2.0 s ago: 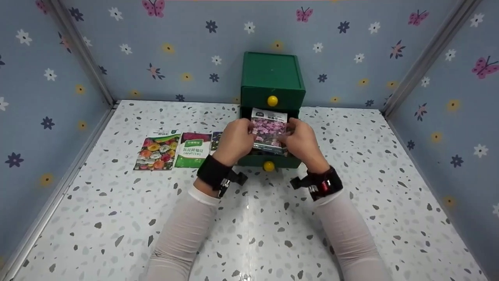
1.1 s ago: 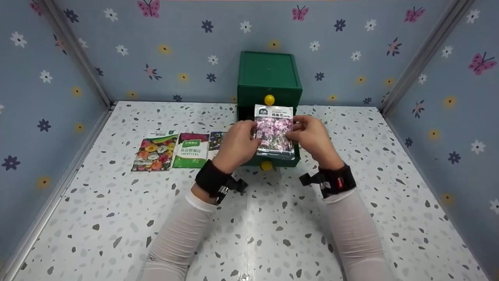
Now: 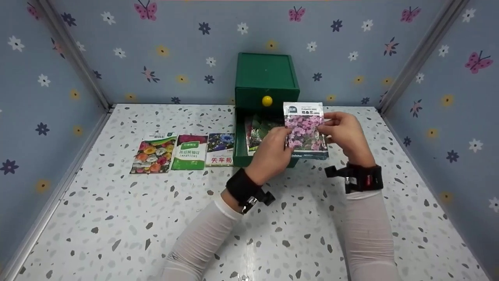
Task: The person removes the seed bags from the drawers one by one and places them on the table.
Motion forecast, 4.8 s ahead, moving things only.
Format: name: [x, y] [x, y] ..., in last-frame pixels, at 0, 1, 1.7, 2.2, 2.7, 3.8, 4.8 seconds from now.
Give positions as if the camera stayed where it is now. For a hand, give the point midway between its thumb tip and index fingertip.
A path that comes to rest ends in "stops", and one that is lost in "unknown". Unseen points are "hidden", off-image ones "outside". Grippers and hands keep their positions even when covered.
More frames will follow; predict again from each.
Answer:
pink flower seed packet: [305, 130] [324, 130] [329, 133] [328, 137] [326, 142] [312, 149] [308, 150]
left hand: [286, 135] [311, 144] [313, 154] [314, 155] [315, 160] [302, 163] [306, 171]
right hand: [315, 118] [332, 119] [337, 123] [335, 130] [333, 136] [317, 143] [310, 143]

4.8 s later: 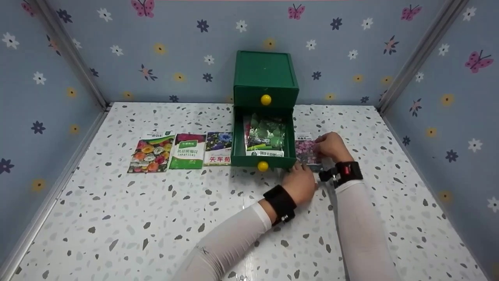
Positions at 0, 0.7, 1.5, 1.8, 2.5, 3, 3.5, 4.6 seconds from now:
left hand: [304, 171] [311, 174] [317, 175] [301, 148] [252, 124] [251, 131] [251, 135] [253, 143]
right hand: [309, 143] [315, 136] [313, 124] [308, 120] [284, 123] [273, 130] [269, 135] [263, 137]

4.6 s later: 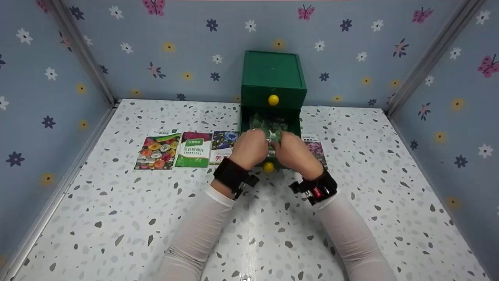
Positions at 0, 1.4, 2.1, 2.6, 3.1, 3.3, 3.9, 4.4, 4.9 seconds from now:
green gourd seed packet: [271, 133] [272, 134] [274, 135] [277, 137] [281, 137] [284, 137] [291, 134] [302, 130] [317, 127]
left hand: [259, 143] [249, 131] [251, 134] [253, 135] [259, 133] [260, 128] [269, 125] [279, 125] [293, 131]
right hand: [270, 137] [280, 124] [287, 123] [289, 124] [292, 124] [294, 124] [302, 120] [312, 116] [328, 112]

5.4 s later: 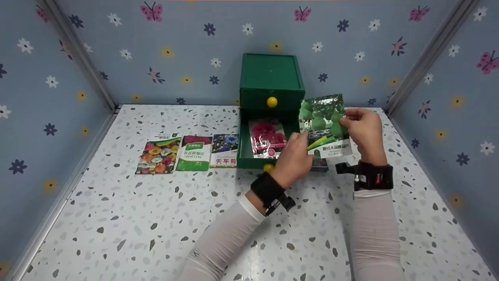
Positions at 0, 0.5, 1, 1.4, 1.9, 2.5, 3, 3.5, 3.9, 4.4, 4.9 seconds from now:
green gourd seed packet: [325, 127] [335, 129] [334, 131] [337, 132] [342, 135] [339, 144] [338, 150] [340, 152] stops
left hand: [304, 139] [312, 142] [315, 144] [320, 143] [322, 149] [322, 158] [324, 166] [323, 169] [325, 169] [329, 164] [325, 139]
right hand: [337, 112] [345, 113] [346, 121] [350, 123] [353, 128] [350, 140] [352, 148] [352, 149] [354, 147] [355, 141] [340, 122]

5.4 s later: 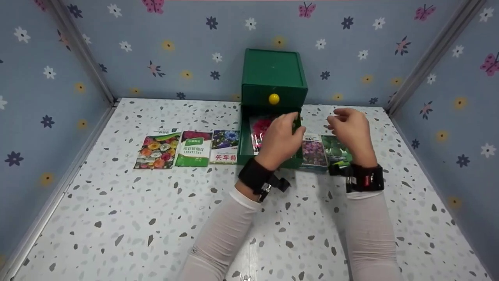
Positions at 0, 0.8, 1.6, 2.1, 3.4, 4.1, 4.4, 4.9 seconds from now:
red hollyhock seed packet: [260, 132] [274, 138] stops
left hand: [296, 117] [259, 127] [260, 135] [260, 140] [261, 137] [251, 128] stops
right hand: [325, 111] [281, 123] [274, 136] [271, 138] [273, 134] [283, 125] stops

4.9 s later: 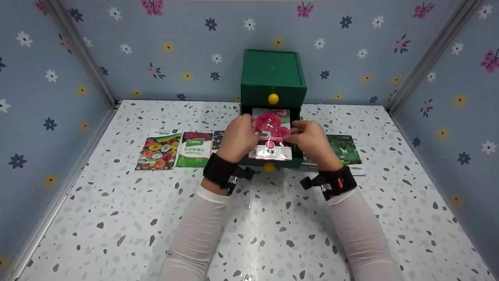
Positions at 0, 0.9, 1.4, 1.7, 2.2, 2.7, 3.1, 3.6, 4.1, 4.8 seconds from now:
red hollyhock seed packet: [271, 134] [280, 132] [290, 129] [299, 127] [320, 124] [340, 123] [348, 127] [353, 132] [357, 136] [371, 144]
left hand: [249, 129] [259, 127] [269, 122] [276, 120] [303, 133] [323, 145] [330, 151] [336, 160] [339, 164] [341, 171]
right hand: [284, 126] [290, 122] [301, 117] [310, 115] [330, 113] [349, 111] [357, 113] [362, 119] [366, 125] [381, 133]

